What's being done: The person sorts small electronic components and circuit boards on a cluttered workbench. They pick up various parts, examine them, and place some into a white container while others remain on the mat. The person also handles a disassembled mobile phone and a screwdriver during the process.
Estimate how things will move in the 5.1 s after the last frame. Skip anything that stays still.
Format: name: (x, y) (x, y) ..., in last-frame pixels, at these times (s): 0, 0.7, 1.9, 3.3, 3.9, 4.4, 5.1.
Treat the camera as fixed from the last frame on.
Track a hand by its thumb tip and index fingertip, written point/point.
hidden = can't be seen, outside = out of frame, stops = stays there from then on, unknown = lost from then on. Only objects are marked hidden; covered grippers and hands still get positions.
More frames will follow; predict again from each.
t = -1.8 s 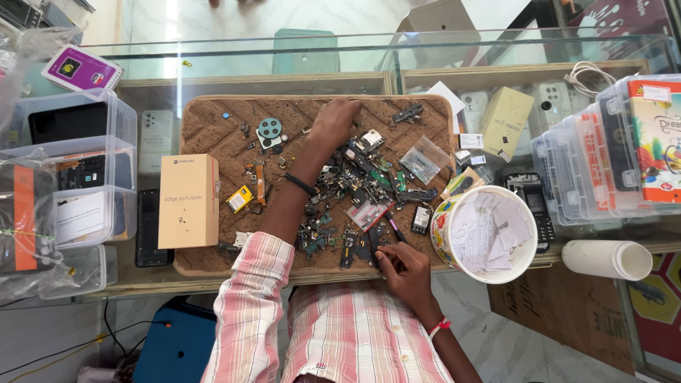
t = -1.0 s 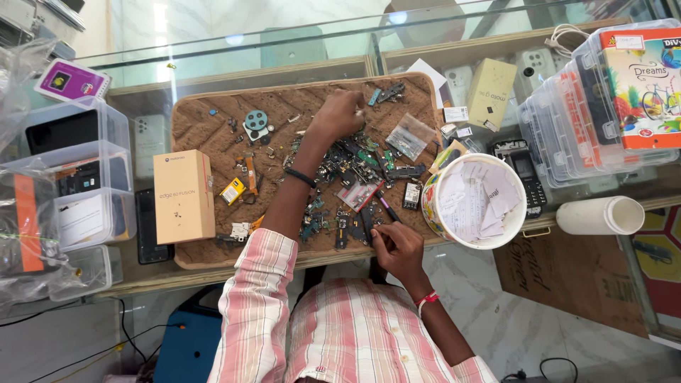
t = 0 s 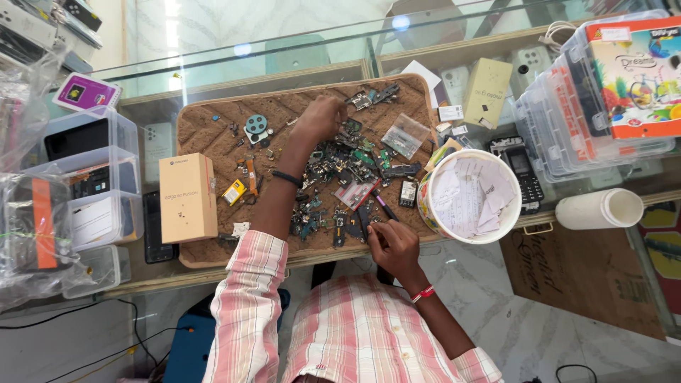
small dark circuit board: hidden hidden (487, 213) (475, 221) stops
left hand: (335, 123)/(343, 117) (340, 109)/(343, 104) (343, 115)/(345, 112) (337, 118)/(344, 117) (330, 110)/(332, 105) (337, 108)/(334, 105) (333, 113)/(338, 109)
right hand: (371, 226)/(374, 227) (371, 228)/(374, 227) (492, 212)/(496, 204) (477, 219)/(482, 209) stops

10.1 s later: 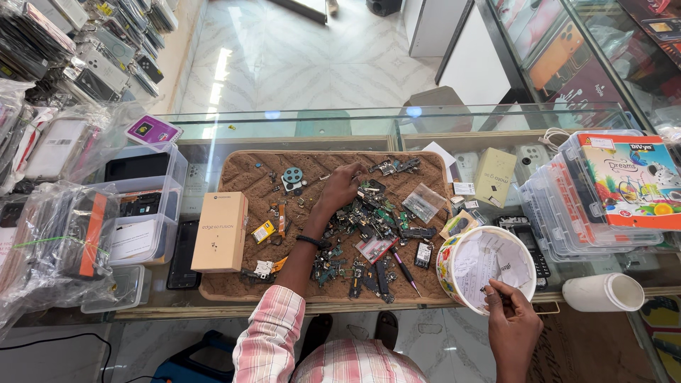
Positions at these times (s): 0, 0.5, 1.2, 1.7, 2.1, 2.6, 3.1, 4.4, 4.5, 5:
small dark circuit board: (485, 289) (485, 289) (500, 268) (497, 261) (504, 257) (489, 271) (482, 273) (489, 269) (491, 268) (479, 272)
left hand: (359, 179)/(363, 171) (358, 178)/(363, 172) (341, 160)/(344, 159) (336, 160)/(340, 161) (335, 160)/(340, 159) (336, 161)/(341, 159) (354, 159)/(357, 155) (393, 176)/(399, 170) (380, 185)/(384, 178) (406, 177)/(408, 173)
right hand: (488, 289)/(493, 281) (489, 289)/(493, 281) (516, 270)/(509, 261) (503, 272)/(500, 255) (509, 266)/(509, 257) (493, 274)/(499, 264) (487, 265)/(495, 251) (496, 265)/(500, 259) (496, 264)/(500, 258) (480, 264)/(482, 259)

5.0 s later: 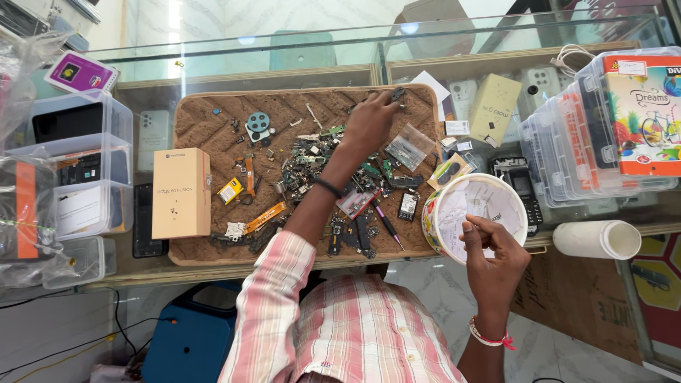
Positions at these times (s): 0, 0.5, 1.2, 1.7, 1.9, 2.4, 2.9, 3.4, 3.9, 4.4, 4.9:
clear plastic bag of parts: (411, 147) (411, 147) (411, 147) (411, 147) (411, 147) (411, 147) (411, 147) (411, 147) (416, 151) (422, 154) (436, 179)
narrow black circuit board: hidden (407, 115) (500, 234) (486, 244) (485, 249) (473, 255) (473, 232) stops
left hand: (391, 117)/(394, 111) (410, 116)/(411, 114) (490, 233)/(494, 227) (446, 231)/(448, 224) (414, 225)/(416, 218) (375, 224)/(378, 217) (318, 160)/(317, 149) (390, 164)/(390, 148) (388, 141)/(399, 131) (401, 142)/(407, 137) (418, 165)/(427, 159)
right hand: (467, 224)/(470, 218) (487, 240)/(491, 232) (493, 246)/(495, 235) (487, 255)/(487, 248) (484, 258)/(483, 252) (479, 261)/(478, 259) (483, 240)/(492, 235) (480, 233)/(486, 228) (488, 223)/(495, 217) (479, 229)/(484, 222) (479, 239)/(490, 226)

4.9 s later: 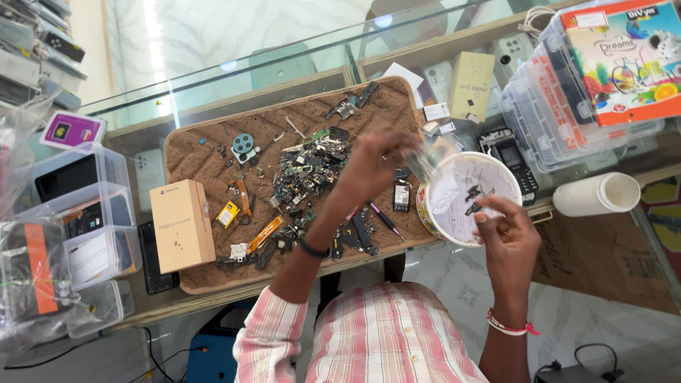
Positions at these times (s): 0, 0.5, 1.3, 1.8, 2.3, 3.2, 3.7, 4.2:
clear plastic bag of parts: (428, 163) (483, 216) (461, 215) stops
small green circuit board: (374, 166) (374, 166) hidden hidden (442, 212) (470, 196) (472, 195) (478, 198)
black phone speaker module: (394, 175) (394, 175) (394, 175) (394, 175) (394, 175) (394, 175) (397, 150) (400, 148)
left hand: (408, 152)/(415, 145) (365, 164)/(370, 155) (376, 165)/(374, 150) (372, 170)/(376, 153) (432, 215)/(428, 201) (356, 187)/(358, 179) (392, 157)/(393, 137) (381, 193)/(379, 168)
right hand: (479, 214)/(488, 199) (499, 214)/(505, 204) (484, 222)/(495, 216) (477, 225)/(483, 220) (446, 227)/(448, 208) (477, 197)/(481, 191) (478, 189)/(483, 182) (467, 200)/(469, 193)

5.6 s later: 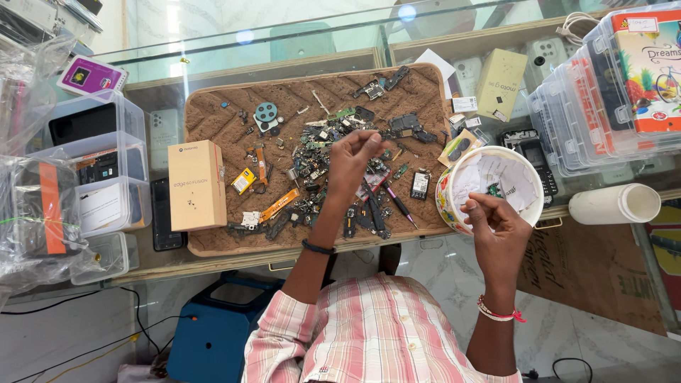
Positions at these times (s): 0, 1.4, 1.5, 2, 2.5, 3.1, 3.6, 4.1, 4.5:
thin dark circuit strip: (387, 136) (435, 111) stops
tiny flex connector: (400, 171) (400, 171) (400, 171) (401, 166) (429, 199) (425, 200) (415, 208) (390, 181) (393, 179)
left hand: (378, 137)/(382, 134) (396, 170)/(397, 160) (398, 171)/(402, 162) (404, 170)/(405, 161) (409, 190)/(417, 189) (418, 201)/(417, 195) (409, 208)/(410, 198) (386, 180)/(386, 176) (382, 182)/(386, 173)
right hand: (470, 202)/(471, 194) (474, 212)/(477, 205) (473, 212)/(475, 204) (476, 215)/(478, 207) (435, 205)/(443, 190) (431, 214)/(434, 199) (411, 218)/(422, 213) (404, 216)/(409, 217) (417, 186)/(419, 167)

